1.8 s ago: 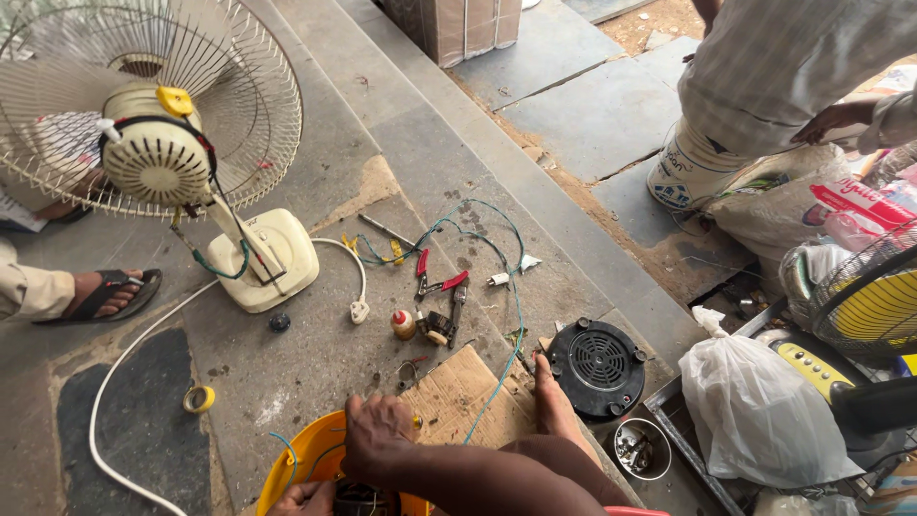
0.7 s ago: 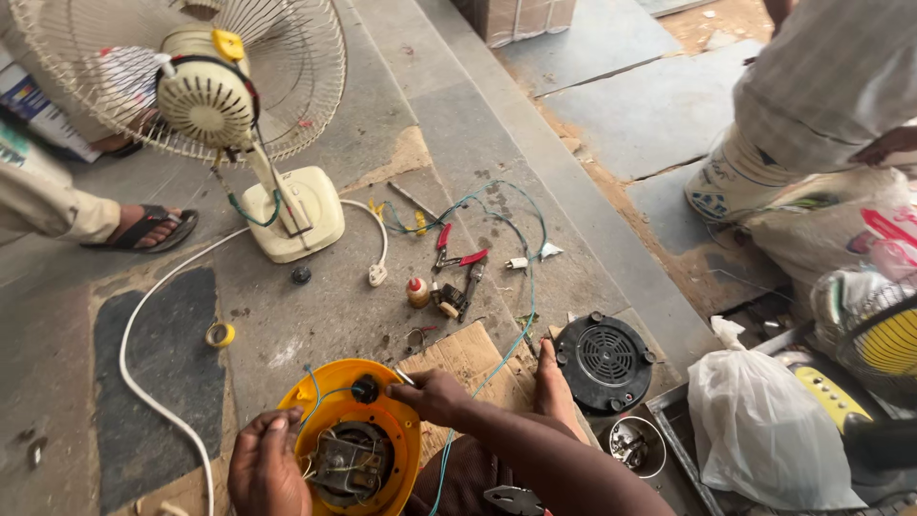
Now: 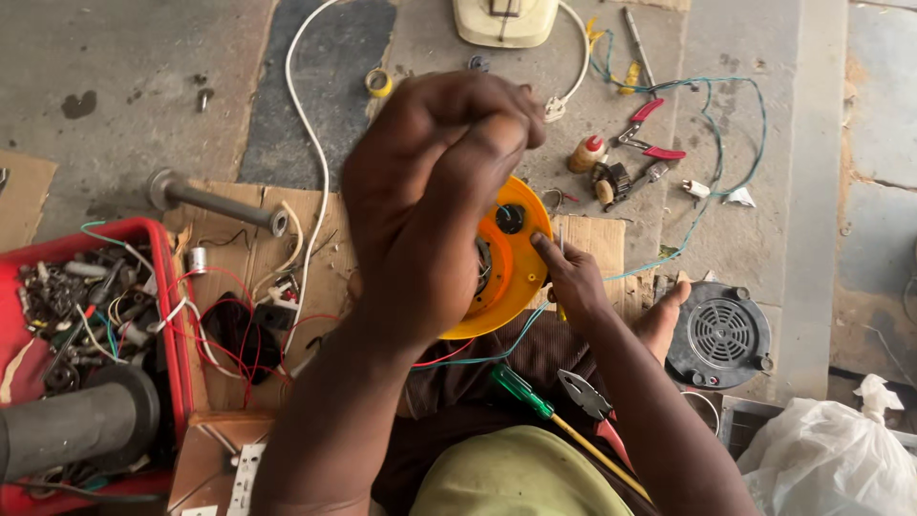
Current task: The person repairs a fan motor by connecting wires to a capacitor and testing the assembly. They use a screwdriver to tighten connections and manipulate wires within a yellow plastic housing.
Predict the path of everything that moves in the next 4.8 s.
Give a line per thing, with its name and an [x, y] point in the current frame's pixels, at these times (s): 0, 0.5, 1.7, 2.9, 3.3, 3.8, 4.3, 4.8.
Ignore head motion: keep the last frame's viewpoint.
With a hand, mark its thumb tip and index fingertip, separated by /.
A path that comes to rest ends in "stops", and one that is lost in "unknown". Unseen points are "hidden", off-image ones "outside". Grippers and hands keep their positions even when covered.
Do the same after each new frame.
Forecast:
yellow plastic motor housing: [494, 258] [465, 254] [486, 236] stops
long teal wire: [638, 269] [638, 269] [638, 269] [638, 269] [638, 269] [638, 269] [638, 269] [621, 260]
left hand: [476, 145]/[498, 151] [276, 276]/[283, 277] [427, 298]/[384, 266] [416, 230]/[409, 205] [417, 228]/[414, 220] [478, 306]/[466, 299] [523, 306]/[516, 293] [531, 323]/[517, 297]
right hand: [539, 235]/[529, 251] [542, 239]/[531, 251] [559, 266]/[553, 253] [568, 264]/[561, 258] [576, 261]/[572, 254] [549, 290]/[539, 300] [525, 295]/[519, 306] [536, 303]/[526, 318]

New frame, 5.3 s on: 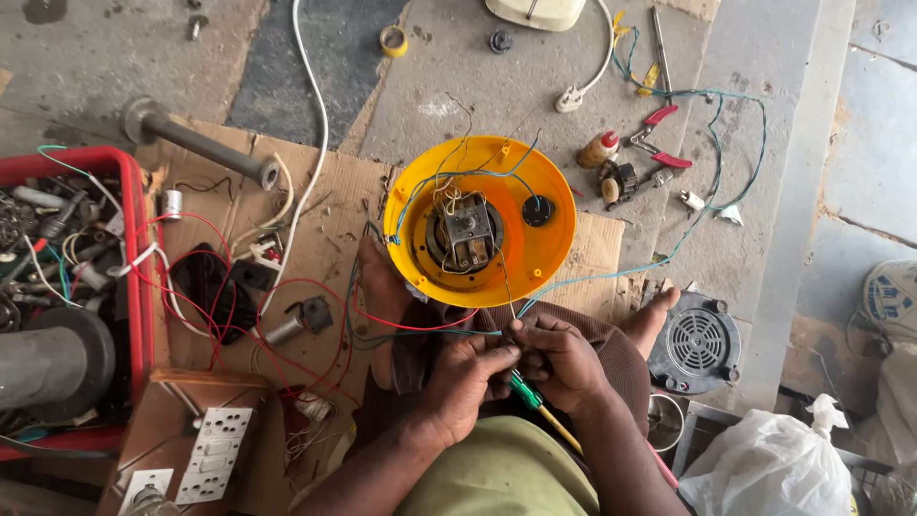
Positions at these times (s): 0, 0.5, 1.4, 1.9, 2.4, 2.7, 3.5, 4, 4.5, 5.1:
yellow plastic motor housing: [479, 222] [479, 222] [479, 222] [479, 222] [479, 222] [479, 222] [451, 240] [443, 197] [447, 243] [491, 234]
long teal wire: [595, 277] [589, 279] [589, 277] [598, 253] [591, 296] [572, 333] [586, 325] stops
thin red wire: [408, 327] [408, 327] [410, 314] [402, 300] [418, 363] [407, 431] [432, 359] stops
left hand: [512, 352]/[513, 357] [509, 353]/[514, 355] [467, 318]/[480, 331] [457, 290]/[474, 289] [447, 354]/[461, 360] [395, 415]/[406, 430] [504, 302]/[504, 304] [444, 230]/[441, 220] [417, 242]/[448, 233] [444, 257]/[464, 251]
right hand: [521, 326]/[523, 334] [518, 320]/[516, 326] [530, 352]/[523, 351] [526, 379]/[522, 376] [569, 330]/[557, 316] [521, 399]/[528, 402] [510, 266]/[489, 264] [537, 234]/[518, 222] [483, 257]/[500, 221] [470, 283]/[470, 250]

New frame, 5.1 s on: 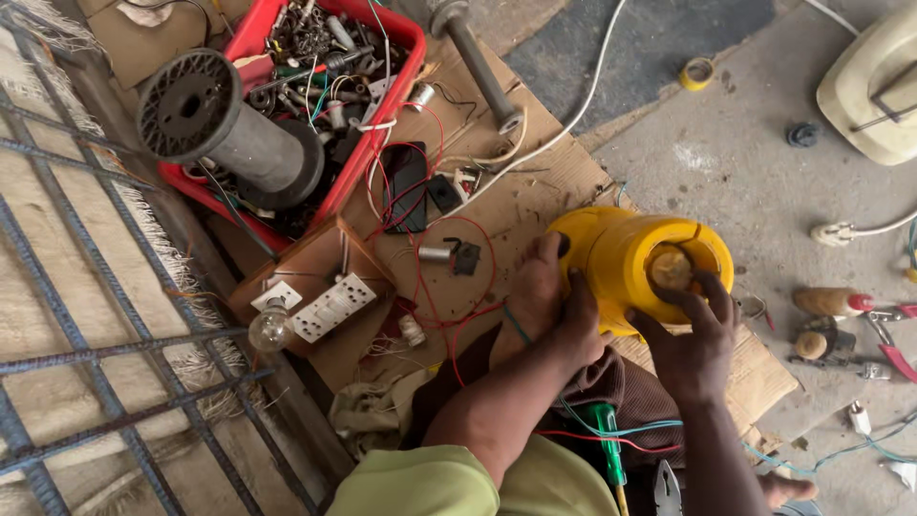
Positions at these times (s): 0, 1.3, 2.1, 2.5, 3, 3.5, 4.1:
yellow plastic motor housing: [640, 269] [629, 265] [641, 276] [683, 276] [645, 263] [657, 249] [663, 246]
long green-handled screwdriver: [618, 484] outside outside [887, 454] [898, 473] [820, 479] [706, 494]
round beige shaft coupler: [669, 268] [669, 268] [669, 268] [669, 268] [669, 268] [660, 257] [658, 252]
left hand: [603, 269]/[617, 272] [649, 273]/[635, 231] [634, 299]/[637, 276] [688, 276]/[700, 257] [662, 278]/[667, 236] [669, 276]/[669, 232] [665, 278]/[674, 238]
right hand: [638, 317]/[667, 290] outside outside outside outside outside outside

